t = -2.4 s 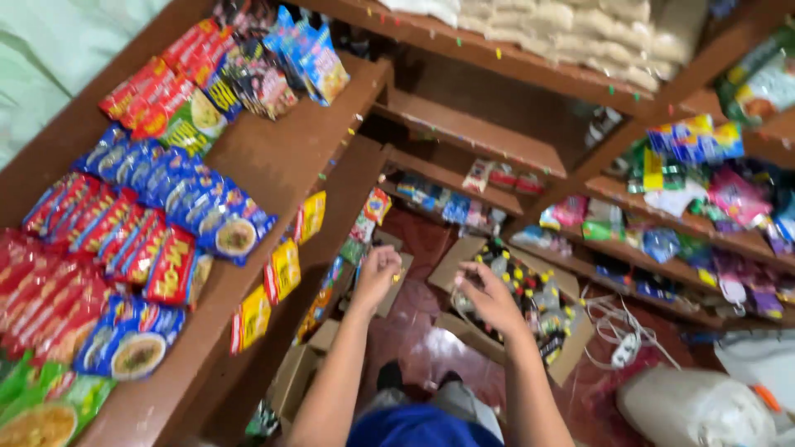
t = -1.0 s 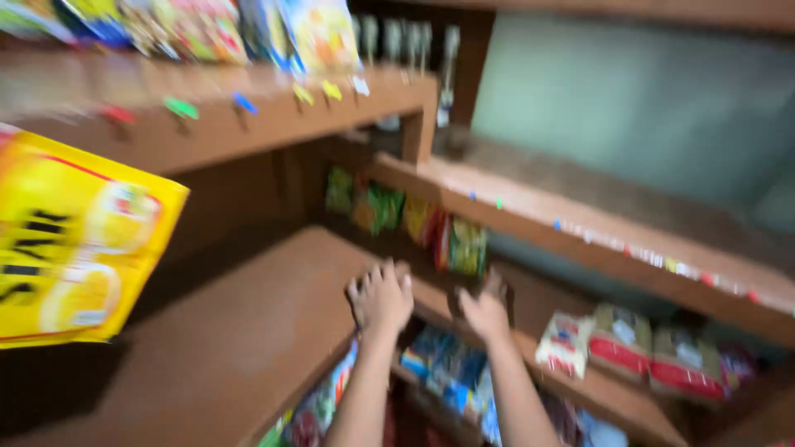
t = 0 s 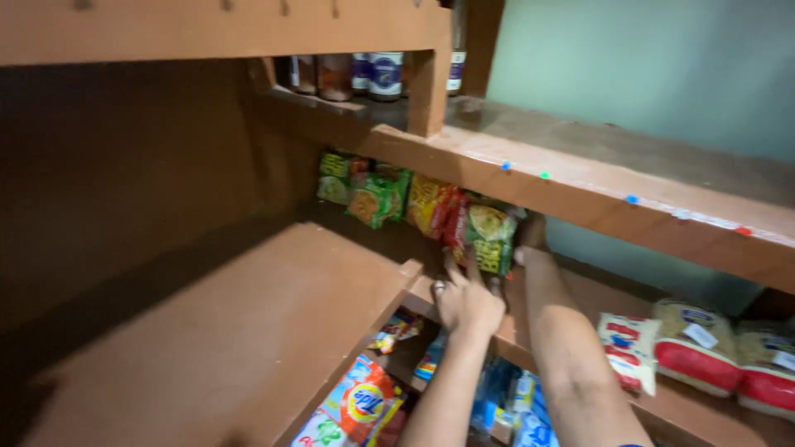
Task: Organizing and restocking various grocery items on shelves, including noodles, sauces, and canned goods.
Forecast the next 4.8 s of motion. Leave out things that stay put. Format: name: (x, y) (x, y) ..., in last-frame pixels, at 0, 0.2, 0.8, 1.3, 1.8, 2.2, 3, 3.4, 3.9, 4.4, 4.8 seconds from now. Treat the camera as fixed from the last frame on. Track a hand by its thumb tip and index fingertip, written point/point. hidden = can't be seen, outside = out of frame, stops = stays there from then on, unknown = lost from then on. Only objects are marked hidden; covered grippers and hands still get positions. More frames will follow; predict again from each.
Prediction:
stack of green and red Xtra Big noodle packs: (482, 236) (482, 241) (497, 285) (466, 340) (436, 376) (280, 342) (299, 275) (321, 267) (302, 288) (170, 234) hidden
bunch of bright green noodle packs: (376, 197) (376, 197) (376, 197) (376, 197) (376, 197) (376, 197) (376, 197) (394, 176) (376, 207) hidden hidden
left hand: (492, 279)/(460, 242) (497, 277)/(459, 241) (504, 312)/(453, 249) (451, 309)/(434, 244) (373, 299)/(370, 228) (277, 253)/(288, 256) (253, 266)/(280, 248) (279, 275)/(306, 262) (263, 289)/(290, 271) (287, 301)/(326, 272) unknown
right hand: (528, 193)/(511, 188) (518, 200)/(493, 198) (525, 243)/(504, 236) (473, 309)/(484, 237) (394, 327)/(432, 242) (303, 264)/(302, 245) (337, 255)/(318, 237) (385, 194)/(405, 168) (375, 226)/(384, 221) (352, 210)/(366, 171) unknown

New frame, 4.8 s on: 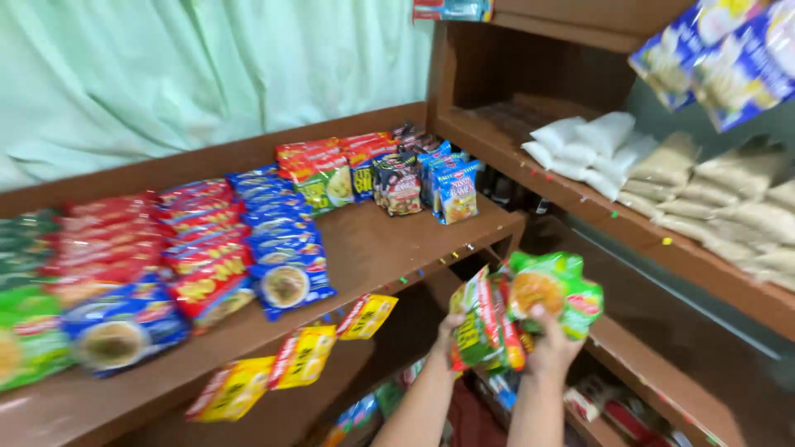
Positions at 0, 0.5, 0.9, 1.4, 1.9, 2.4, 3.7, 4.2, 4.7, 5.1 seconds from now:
stack of green and red Xtra Big noodle packs: (484, 323) (370, 298) outside outside hidden outside outside outside outside outside
bunch of bright green noodle packs: (551, 294) (527, 194) outside hidden outside outside outside outside outside outside
left hand: (468, 313)/(491, 301) (318, 308)/(366, 260) outside/(9, 293) unknown
right hand: (532, 309)/(562, 284) (516, 264)/(511, 221) (178, 243)/(195, 189) outside outside outside outside outside outside outside

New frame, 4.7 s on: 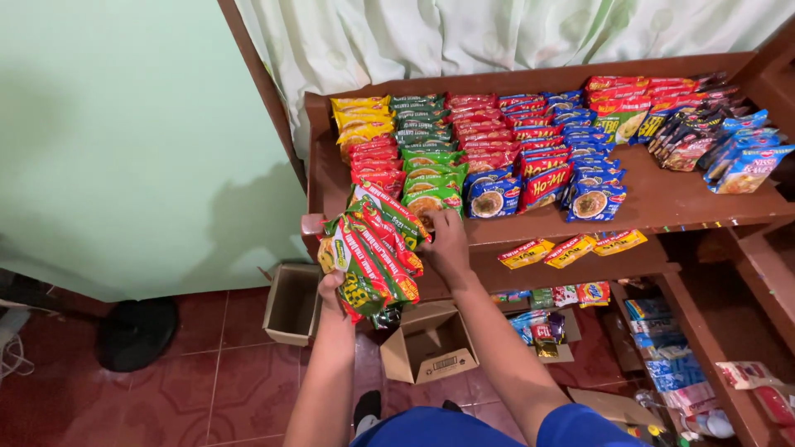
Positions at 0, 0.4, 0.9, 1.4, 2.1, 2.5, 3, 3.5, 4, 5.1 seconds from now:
stack of green and red Xtra Big noodle packs: (371, 253) (408, 259) (516, 276) (568, 270) (625, 227) (681, 193) (610, 181) (619, 187) (627, 184) (639, 187)
bunch of bright green noodle packs: (432, 201) (433, 223) stops
green and red Xtra Big noodle pack: hidden hidden hidden (719, 223) outside outside (731, 141) (756, 121) (789, 116) outside
left hand: (334, 275)/(358, 240) (368, 283)/(394, 244) (495, 288)/(510, 257) (540, 276)/(556, 249) (607, 226)/(613, 195) (675, 195)/(663, 159) (600, 198)/(584, 168) (611, 201)/(596, 171) (618, 193)/(604, 167) (627, 197)/(617, 171)
right hand: (422, 236)/(432, 211) (463, 231)/(454, 225) (559, 254)/(548, 243) (634, 261)/(632, 245) (684, 230)/(710, 199) (709, 200)/(731, 171) (658, 169)/(671, 154) (661, 152)/(678, 143) (645, 166)/(649, 148) (668, 164)/(643, 161)

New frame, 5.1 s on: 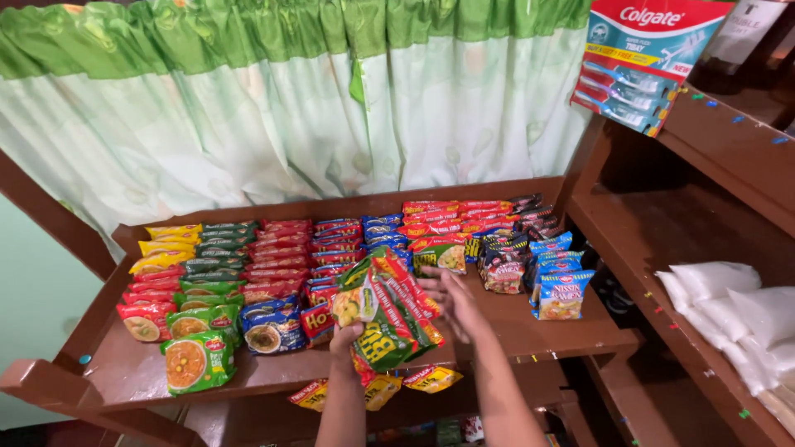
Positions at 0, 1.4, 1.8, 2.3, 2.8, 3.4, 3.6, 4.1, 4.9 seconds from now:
stack of green and red Xtra Big noodle packs: (383, 313) (361, 305) (360, 304) (394, 303) (404, 305) (368, 301) (369, 300) (372, 300) (408, 288)
green and red Xtra Big noodle pack: hidden (443, 275) (448, 264) (451, 261) (451, 261) hidden hidden hidden hidden
green and red Xtra Big noodle pack: hidden hidden hidden hidden (440, 276) (448, 258) (444, 266) (438, 269) (443, 260)
left hand: (358, 328)/(366, 295) (342, 307)/(351, 289) (340, 304)/(348, 284) (380, 304)/(383, 279) (396, 300)/(378, 276) (359, 295)/(345, 282) (361, 298)/(347, 284) (366, 299)/(351, 287) (409, 287)/(389, 267)
right hand: (436, 278)/(424, 274) (452, 273)/(461, 253) (437, 279)/(453, 261) (439, 288)/(445, 270) (452, 299)/(441, 284) (454, 278)/(464, 279) (443, 284)/(464, 287) (423, 290)/(447, 271) (438, 292)/(440, 279)

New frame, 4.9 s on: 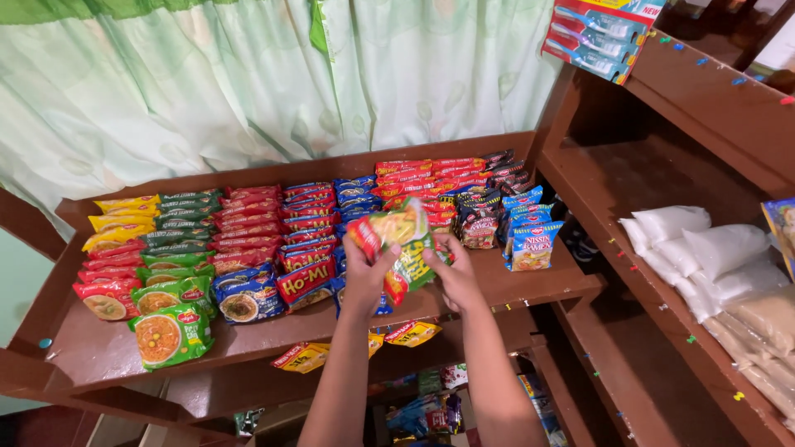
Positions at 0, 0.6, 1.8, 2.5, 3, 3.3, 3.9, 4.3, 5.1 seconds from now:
stack of green and red Xtra Big noodle packs: (395, 248) (435, 242) (432, 246) (429, 244) (418, 241) stops
left hand: (396, 246)/(374, 227) (409, 241)/(417, 216) (435, 289)/(423, 263) (440, 289)/(423, 264) (447, 309)/(441, 282) (439, 348)/(432, 322) outside/(425, 439) outside outside
right hand: (425, 252)/(427, 239) (444, 254)/(460, 239) (434, 270)/(439, 262) (437, 268)/(440, 263) (470, 273)/(466, 273) (470, 319)/(468, 319) outside outside outside

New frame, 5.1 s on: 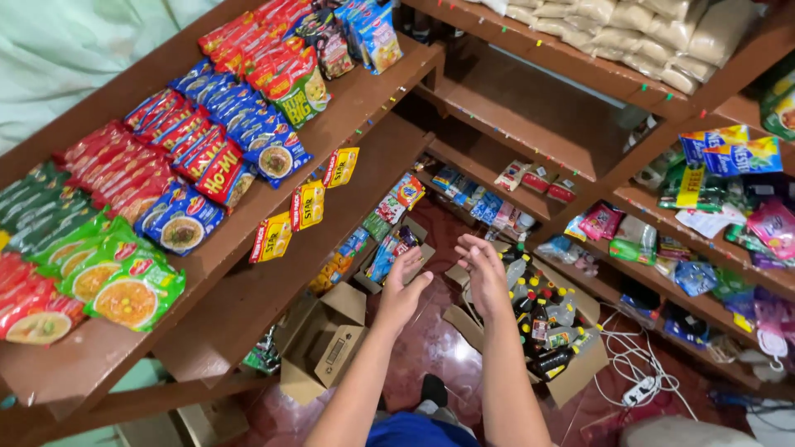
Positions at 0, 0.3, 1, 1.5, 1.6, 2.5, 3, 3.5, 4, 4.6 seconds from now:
bunch of yellow and red noodle packs: hidden hidden hidden hidden hidden (449, 104) (449, 104) (464, 74) (461, 86) (422, 156)
left hand: (431, 275)/(421, 248) (402, 276)/(394, 250) (389, 248)/(384, 227) (422, 202)/(415, 189) (423, 198)/(416, 185) (417, 160)/(407, 147) (427, 156)/(416, 144) (438, 160)/(424, 142) (437, 164)/(425, 147) (420, 170)/(399, 147)
right hand: (474, 248)/(466, 236) (431, 257)/(431, 240) (404, 234)/(411, 215) (436, 185)/(439, 174) (435, 183)/(437, 172) (424, 144)/(430, 130) (445, 133)/(453, 121) (460, 86)/(475, 84) (457, 95)/(468, 82) (429, 163)/(425, 144)

